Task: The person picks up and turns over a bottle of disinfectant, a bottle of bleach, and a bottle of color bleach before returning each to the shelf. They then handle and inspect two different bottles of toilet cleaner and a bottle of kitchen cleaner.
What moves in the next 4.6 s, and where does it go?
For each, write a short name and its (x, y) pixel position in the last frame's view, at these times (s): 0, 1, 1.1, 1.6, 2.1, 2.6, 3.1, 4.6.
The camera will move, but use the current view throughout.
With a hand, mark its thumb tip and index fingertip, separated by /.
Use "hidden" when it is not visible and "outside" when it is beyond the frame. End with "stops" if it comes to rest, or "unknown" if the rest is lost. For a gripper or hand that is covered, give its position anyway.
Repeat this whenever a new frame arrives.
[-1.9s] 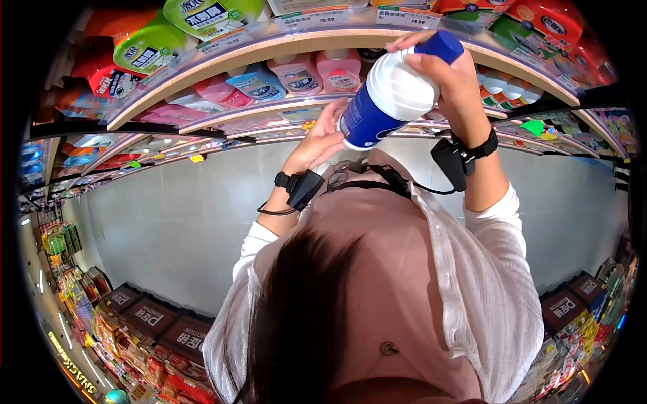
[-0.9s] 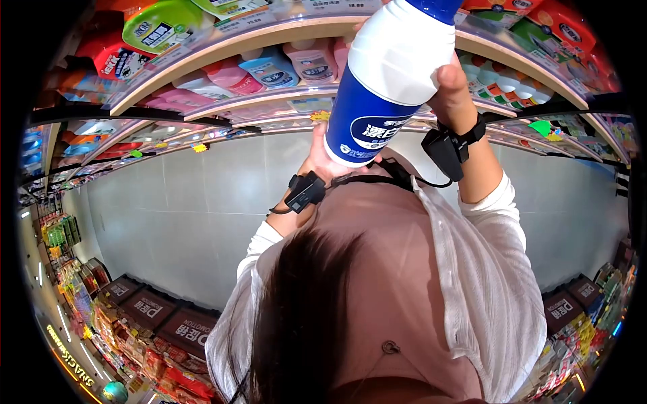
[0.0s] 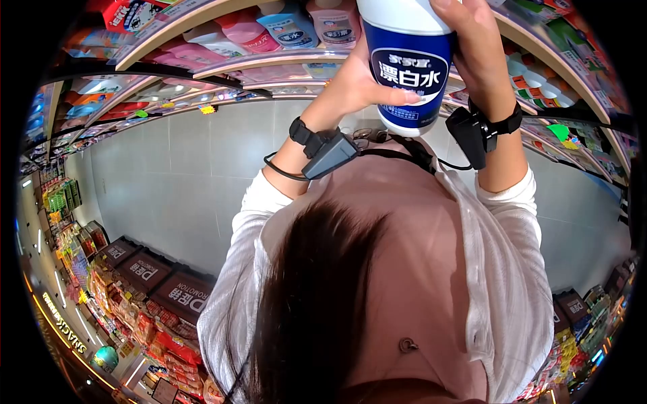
white bleach bottle with dark blue label and cap: (407, 53) (448, 49) (453, 55) (434, 58) (445, 68) (471, 100) (453, 80) (439, 31)
left hand: (416, 100)/(405, 28) (402, 116)/(395, 49) (402, 135)/(411, 73) (406, 125)/(385, 68) (404, 124)/(377, 64) (406, 133)/(408, 90) (411, 110)/(398, 66) (443, 58)/(429, 16)
right hand: (443, 1)/outside (475, 57)/(447, 13) (498, 71)/(443, 17) (455, 58)/(458, 7) (498, 41)/(482, 24) (541, 105)/(521, 72) (487, 73)/(486, 59) (434, 20)/(445, 17)

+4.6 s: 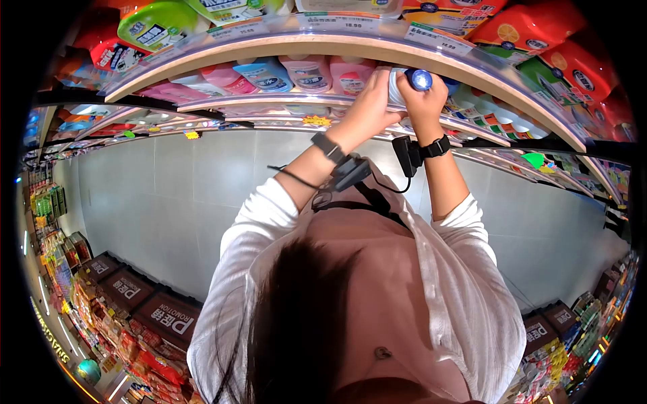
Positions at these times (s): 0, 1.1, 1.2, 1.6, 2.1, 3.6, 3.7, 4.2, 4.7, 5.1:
bright pink color bleach bottle with white cap: (351, 77) (351, 77) (351, 77) (351, 77) (365, 79) (385, 169) (380, 170) (359, 166) (364, 173) (356, 141)
left hand: (406, 110)/(393, 68) (418, 79)/(409, 63) (414, 78)/(406, 61) (403, 86)/(384, 59) (366, 62)/(356, 48) (373, 112)/(390, 81) (357, 103)/(383, 78) (303, 106)/(345, 69) (267, 99)/(329, 74) (313, 76)/(317, 60)
right hand: (397, 73)/(409, 69) (401, 48)/(408, 39) (401, 48)/(407, 39) (396, 55)/(401, 42) (398, 98)/(410, 73) (403, 167)/(362, 141) (398, 166)/(356, 139) (402, 193)/(362, 158) (413, 186)/(363, 164) (378, 190)/(358, 119)

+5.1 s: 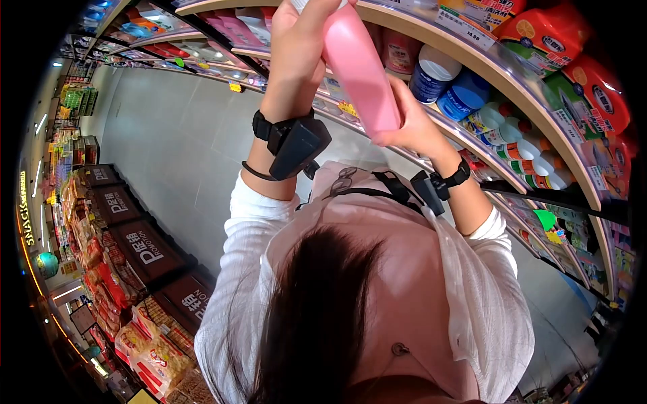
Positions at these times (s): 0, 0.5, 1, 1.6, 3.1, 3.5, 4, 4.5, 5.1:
bright pink color bleach bottle with white cap: (362, 71) (351, 91) (344, 90) (361, 87) (394, 70) (395, 72) (396, 64) stops
left hand: outside outside (304, 7)/(335, 4) (358, 44)/(376, 18) (386, 76)/(392, 54) (387, 75)/(391, 55) (394, 54)/(393, 42) (406, 47)/(405, 34) (400, 53)/(397, 41)
right hand: (372, 137)/(377, 76) (406, 156)/(360, 123) (389, 127)/(358, 104) (373, 96)/(350, 116) (406, 60)/(394, 59) (403, 67)/(392, 63) (408, 65)/(388, 60) (409, 74)/(384, 76) (399, 77)/(383, 78)

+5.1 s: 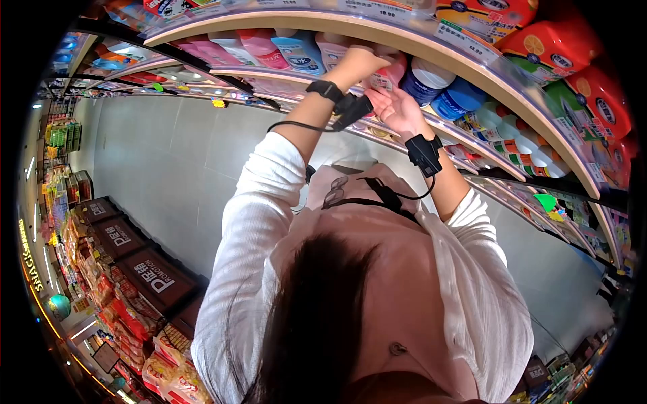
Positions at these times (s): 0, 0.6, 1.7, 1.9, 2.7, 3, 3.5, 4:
bright pink color bleach bottle with white cap: (389, 72) (372, 65) stops
pale pink color bleach bottle with silver label: (333, 50) (333, 50) (295, 54) (286, 76) (239, 88) (239, 89) (231, 85) (227, 84)
left hand: (390, 61)/(386, 48) (319, 91)/(320, 78) (284, 95)/(290, 78) (256, 82)/(288, 74) (202, 115)/(269, 110) (201, 115)/(267, 112) (190, 110)/(257, 102) (189, 111)/(255, 103)
right hand: (392, 86)/(375, 88) (339, 52)/(349, 42) (287, 51)/(301, 39) (266, 35)/(283, 32) (241, 19)/(243, 13) (242, 18)/(243, 11) (247, 11)/(246, 5) (234, 14)/(234, 7)

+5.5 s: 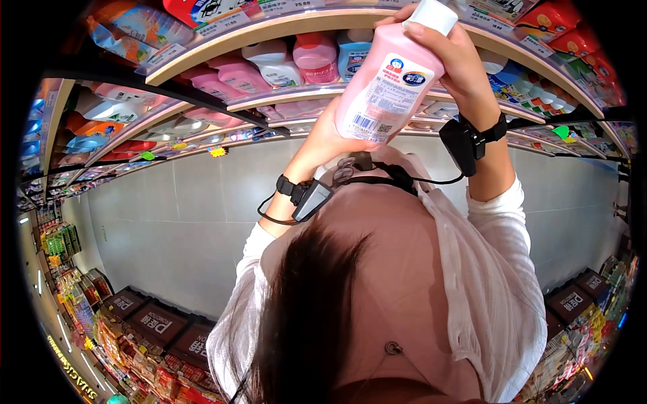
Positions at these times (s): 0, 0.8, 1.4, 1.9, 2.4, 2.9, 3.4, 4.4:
pale pink color bleach bottle with silver label: (389, 86) (396, 104) (396, 93) (413, 117) (408, 62) (402, 62) (404, 56) (406, 58)
left hand: (376, 146)/(366, 97) (348, 173)/(388, 127) (391, 143)/(365, 75) (403, 147)/(406, 107) (412, 76)/(406, 49) (409, 77)/(402, 58) (415, 66)/(394, 43) (415, 77)/(393, 40)
right hand: (415, 26)/(401, 19) (434, 39)/(407, 27) (408, 65)/(402, 46) (421, 119)/(412, 97) (414, 65)/(418, 50) (405, 64)/(411, 51) (400, 41)/(405, 33) (397, 34)/(402, 28)

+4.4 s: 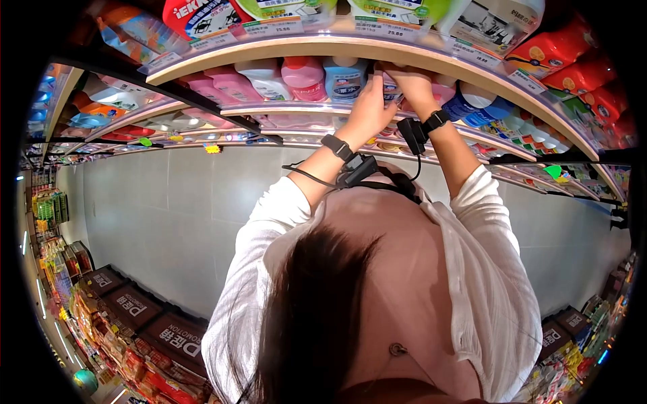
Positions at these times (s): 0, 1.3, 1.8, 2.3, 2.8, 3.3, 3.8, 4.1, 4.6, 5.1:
light blue bleach bottle with white cap: (345, 79) (330, 84) (330, 117) (331, 128) (333, 129) (323, 139) (339, 115) (341, 126) (347, 141) (338, 116)
left hand: (394, 106)/(377, 67) (331, 137)/(330, 123) (320, 166)/(321, 118) (317, 180)/(328, 139) (314, 184)/(331, 138) (281, 196)/(329, 163) (333, 166)/(315, 109) (323, 176)/(314, 113) (314, 196)/(331, 155) (324, 165)/(318, 127)
right hand: (381, 61)/(390, 54) (321, 78)/(335, 69) (313, 79)/(324, 69) (311, 69)/(304, 59) (327, 57)/(306, 59) (321, 67)/(296, 66) (335, 63)/(339, 58) (346, 84)/(332, 71) (337, 105)/(316, 86) (350, 69)/(353, 66)

